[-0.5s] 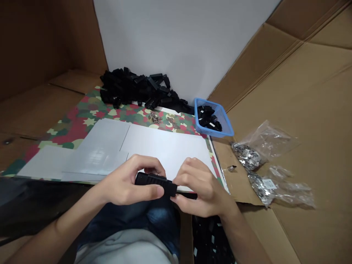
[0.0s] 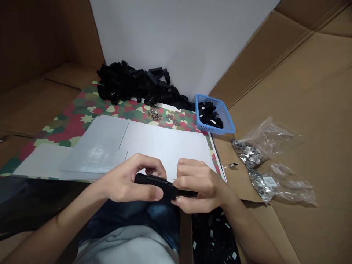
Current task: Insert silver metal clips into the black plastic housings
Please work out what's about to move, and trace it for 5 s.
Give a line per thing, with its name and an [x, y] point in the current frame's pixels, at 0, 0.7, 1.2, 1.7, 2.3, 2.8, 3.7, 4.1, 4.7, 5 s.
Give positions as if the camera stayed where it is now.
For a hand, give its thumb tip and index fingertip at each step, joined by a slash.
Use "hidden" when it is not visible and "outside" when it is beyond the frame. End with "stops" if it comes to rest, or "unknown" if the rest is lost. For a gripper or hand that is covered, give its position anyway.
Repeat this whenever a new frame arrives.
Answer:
black plastic housing: [157, 186] [185, 158] [183, 163] [173, 164] [170, 166] [170, 167] [161, 181] [158, 181] [158, 184] [158, 185]
small silver metal clip: hidden hidden hidden [152, 154] [155, 160] [154, 162] hidden hidden hidden hidden
left hand: [161, 192]/[159, 187] [150, 107]/[148, 107] [153, 109]/[151, 109] [148, 149]/[149, 154] [144, 169]/[155, 165] [150, 156]/[154, 161] [152, 184]/[156, 178] [147, 182]/[153, 179] [151, 186]/[154, 184] [151, 188]/[155, 184]
right hand: [173, 195]/[180, 198] [194, 162]/[191, 155] [194, 167]/[190, 162] [185, 169]/[181, 164] [180, 171]/[175, 167] [181, 174]/[176, 173] [155, 181]/[156, 177] [151, 183]/[155, 177] [152, 187]/[158, 180] [152, 189]/[158, 182]

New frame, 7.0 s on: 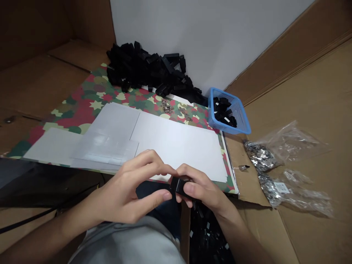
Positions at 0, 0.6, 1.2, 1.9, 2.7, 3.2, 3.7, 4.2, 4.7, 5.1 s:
black plastic housing: [180, 186] [180, 191] [178, 151] [178, 152] [168, 162] [168, 162] [167, 172] [212, 139] hidden hidden
small white sticker: hidden hidden hidden hidden [164, 162] [166, 161] [166, 170] hidden hidden hidden
left hand: [165, 188]/[178, 175] [163, 194]/[175, 189] [130, 150]/[133, 143] [134, 142]/[131, 145] [162, 160]/[159, 166] [161, 161]/[157, 164] [170, 172]/[168, 156] [151, 147]/[153, 141] [128, 96]/[131, 95] [165, 13]/[164, 28]
right hand: [181, 185]/[172, 184] [177, 196]/[169, 193] [175, 150]/[174, 149] [174, 150]/[174, 149] [176, 151]/[162, 154] [177, 151]/[165, 155] [174, 153]/[160, 159] [218, 125]/[212, 134] unknown

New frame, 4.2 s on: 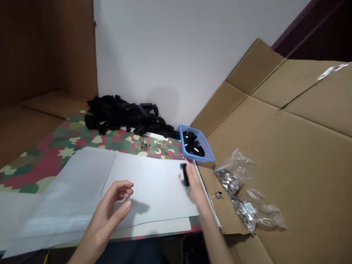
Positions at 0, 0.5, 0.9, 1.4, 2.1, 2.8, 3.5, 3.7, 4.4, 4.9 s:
black plastic housing: hidden hidden hidden hidden [137, 120] [163, 100] [174, 115] [174, 114] [172, 115] [172, 117]
small silver metal clip: hidden hidden hidden hidden [164, 126] [185, 118] [192, 124] [188, 126] [183, 128] [184, 119]
left hand: [128, 195]/[131, 187] [108, 153]/[110, 150] [139, 93]/[139, 99] [136, 130]/[134, 127] [139, 120]/[135, 121] [151, 101]/[150, 106] [165, 115]/[170, 110] [166, 113]/[172, 109] [162, 115]/[166, 112] [162, 116]/[165, 113]
right hand: [186, 162]/[184, 168] [288, 136]/[276, 131] [175, 118]/[172, 121] [157, 147]/[158, 145] [165, 123]/[167, 126] [188, 116]/[187, 117] [196, 126]/[191, 121] [195, 128]/[189, 123] [191, 130]/[185, 126] [187, 128]/[183, 125]

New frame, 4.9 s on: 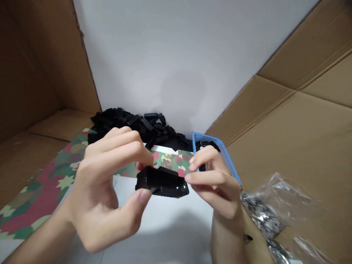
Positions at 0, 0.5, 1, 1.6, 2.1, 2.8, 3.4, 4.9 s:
black plastic housing: [162, 182] [175, 173] [159, 173] [158, 165] [161, 167] [162, 172] [178, 213] [203, 169]
small silver metal clip: [184, 186] [192, 175] hidden hidden hidden hidden hidden hidden
left hand: [145, 180]/[150, 177] [155, 173]/[161, 162] [172, 171]/[166, 176] [171, 164]/[166, 167] [170, 165]/[166, 168] [178, 167]/[175, 173] [188, 200]/[189, 206] [149, 160]/[148, 158]
right hand: [194, 177]/[185, 186] [186, 180]/[186, 172] [170, 177]/[168, 173] [171, 175]/[175, 168] [177, 173]/[183, 173] [176, 181]/[179, 168] [200, 225]/[194, 206] [212, 168]/[211, 165]

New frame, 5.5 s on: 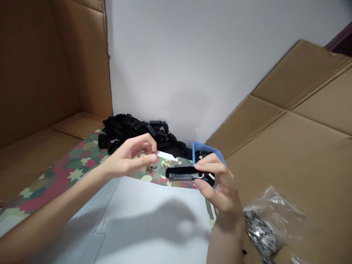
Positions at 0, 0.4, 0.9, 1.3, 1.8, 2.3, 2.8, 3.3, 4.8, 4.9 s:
black plastic housing: [186, 174] [180, 177] [180, 179] [178, 177] [179, 178] [181, 180] [179, 179] [172, 181] stops
small silver metal clip: [156, 154] [160, 172] [163, 172] [161, 171] [162, 170] [164, 172] hidden hidden hidden hidden
left hand: [159, 155]/[153, 157] [163, 167]/[159, 173] [166, 170]/[161, 172] [164, 169]/[157, 170] [163, 167]/[157, 169] [167, 170]/[163, 170] [164, 167]/[165, 173] [161, 181]/[167, 172] [164, 184]/[160, 174] [164, 182]/[158, 178]
right hand: [198, 176]/[195, 171] [195, 183]/[191, 176] [191, 184]/[184, 178] [190, 184]/[184, 181] [188, 182]/[182, 186] [191, 188]/[182, 188] [191, 186]/[182, 188] [170, 182]/[168, 177] stops

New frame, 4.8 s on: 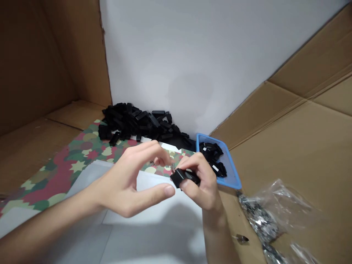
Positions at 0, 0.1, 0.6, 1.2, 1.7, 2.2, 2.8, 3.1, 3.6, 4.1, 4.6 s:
black plastic housing: [185, 177] [183, 177] [180, 175] [190, 181] [189, 195] [197, 188] [153, 211] [153, 212] [153, 219] [146, 222] [147, 221]
small white sticker: hidden hidden hidden hidden hidden hidden hidden hidden [131, 226] [140, 223] [142, 222]
left hand: [176, 183]/[171, 171] [176, 180]/[168, 175] [171, 175]/[162, 178] [174, 182]/[183, 166] [169, 191]/[182, 190] [126, 205]/[134, 189] [95, 251]/[106, 231] [103, 239]/[104, 239] [129, 223]/[124, 231] [140, 222]/[135, 229] [142, 222]/[138, 228]
right hand: [178, 177]/[180, 173] [177, 178]/[179, 173] [175, 175]/[176, 171] [186, 186]/[182, 170] [184, 202]/[182, 191] [195, 183]/[188, 173] [147, 205]/[148, 201] [147, 205]/[148, 201] [157, 200]/[151, 202] [152, 207]/[149, 206] [153, 208]/[149, 207]

